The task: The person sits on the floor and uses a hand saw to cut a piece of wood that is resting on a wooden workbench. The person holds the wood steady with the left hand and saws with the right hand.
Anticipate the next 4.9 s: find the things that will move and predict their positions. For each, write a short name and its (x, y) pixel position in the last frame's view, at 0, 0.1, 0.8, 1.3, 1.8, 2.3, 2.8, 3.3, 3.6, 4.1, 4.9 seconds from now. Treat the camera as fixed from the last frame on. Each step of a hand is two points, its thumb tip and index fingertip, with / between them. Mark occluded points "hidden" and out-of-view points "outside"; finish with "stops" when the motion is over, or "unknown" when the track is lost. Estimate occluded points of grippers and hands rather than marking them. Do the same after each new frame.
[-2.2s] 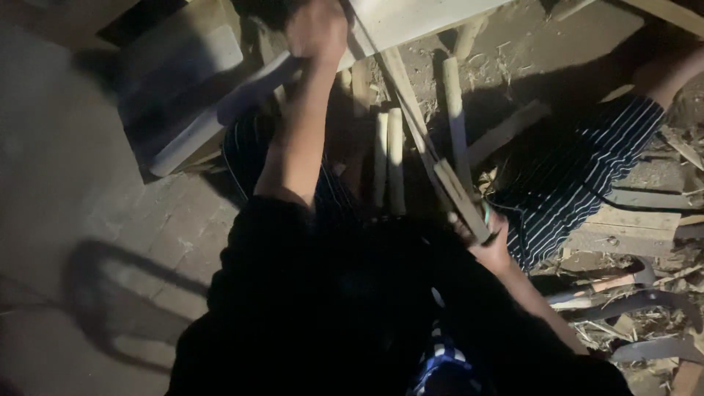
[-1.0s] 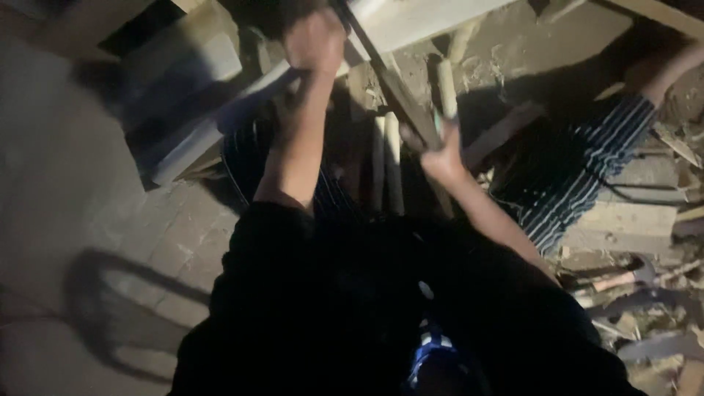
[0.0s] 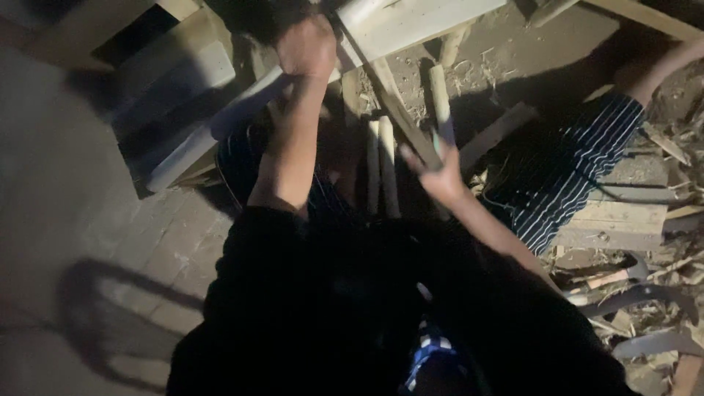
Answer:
hand saw with wooden handle: (380, 88) (365, 55) (410, 155) (359, 64) (360, 65) (360, 67) (361, 70) (373, 61) (375, 62) (410, 140) (392, 106)
long pale wooden pole: (275, 81) (279, 83) (279, 83) (280, 78) (281, 82) (281, 81) (282, 80) (285, 88) (285, 87) (284, 93) (283, 86)
left hand: (320, 17)/(322, 42) (322, 25)/(321, 38) (314, 17)/(320, 40) (315, 32)/(318, 38) (318, 32)/(321, 37) (318, 33)/(322, 38) (322, 39)/(325, 45) (326, 21)/(324, 43) (329, 25)/(327, 46) (322, 24)/(325, 43) (324, 31)/(326, 49)
right hand: (421, 145)/(417, 133) (393, 115)/(399, 115) (445, 220)/(448, 204) (379, 128)/(383, 118) (378, 129)/(387, 124) (378, 131)/(389, 127) (377, 137)/(390, 135) (397, 124)/(409, 124) (395, 129)/(410, 131) (448, 204)/(443, 197) (418, 175)/(420, 159)

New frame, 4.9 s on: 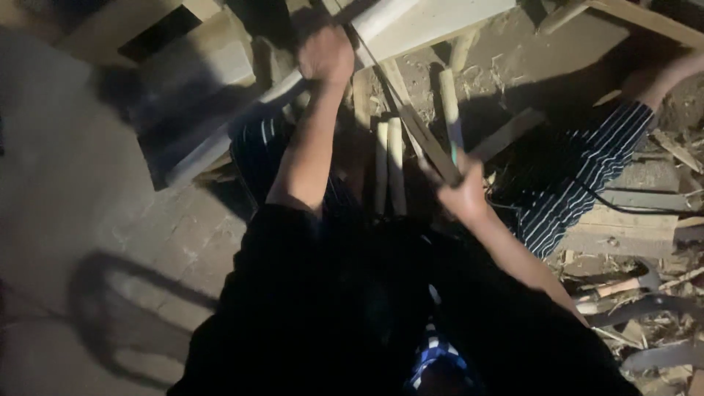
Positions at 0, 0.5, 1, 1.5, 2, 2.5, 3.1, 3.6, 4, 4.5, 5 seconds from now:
hand saw with wooden handle: (399, 101) (377, 61) (417, 129) (386, 73) (409, 115) (396, 98) (374, 48) (428, 146) (370, 40) (428, 144) (379, 60)
right hand: (423, 169)/(426, 153) (399, 123)/(410, 122) (444, 202)/(451, 193) (411, 141)/(418, 137) (433, 178)/(436, 164) (420, 164)/(425, 157) (399, 119)/(402, 110) (465, 227)/(466, 211) (396, 114)/(398, 103) (464, 234)/(466, 212) (401, 115)/(413, 124)

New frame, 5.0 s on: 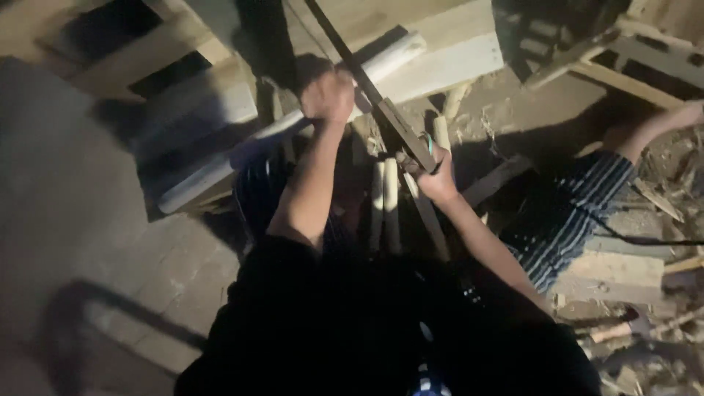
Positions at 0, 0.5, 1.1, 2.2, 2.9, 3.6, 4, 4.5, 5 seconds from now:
hand saw with wooden handle: (377, 99) (413, 173) (394, 126) (423, 175) (379, 105) (376, 102) (412, 165) (395, 131) (416, 183)
right hand: (398, 151)/(409, 160) (444, 250)/(447, 239) (415, 192)/(420, 183) (444, 243)/(450, 242) (401, 167)/(410, 158) (416, 144)/(412, 143) (450, 229)/(447, 218) (415, 192)/(421, 173) (440, 250)/(447, 243)

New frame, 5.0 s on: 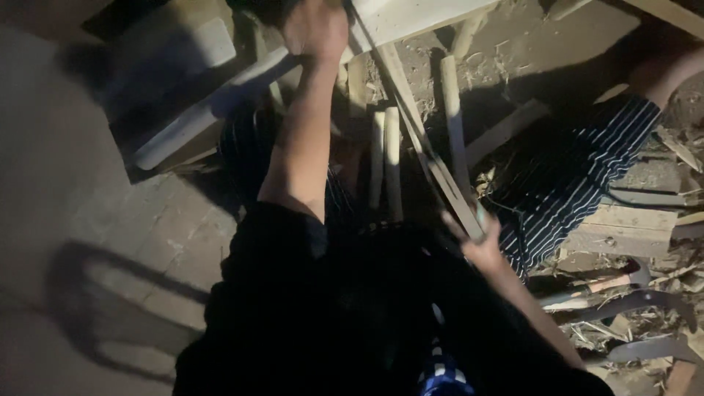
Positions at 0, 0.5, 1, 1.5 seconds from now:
hand saw with wooden handle: (421, 143) (378, 49) (432, 157) (376, 51)
right hand: (445, 216)/(453, 208) (397, 121)/(410, 118) (451, 231)/(462, 231) (394, 122)/(402, 121)

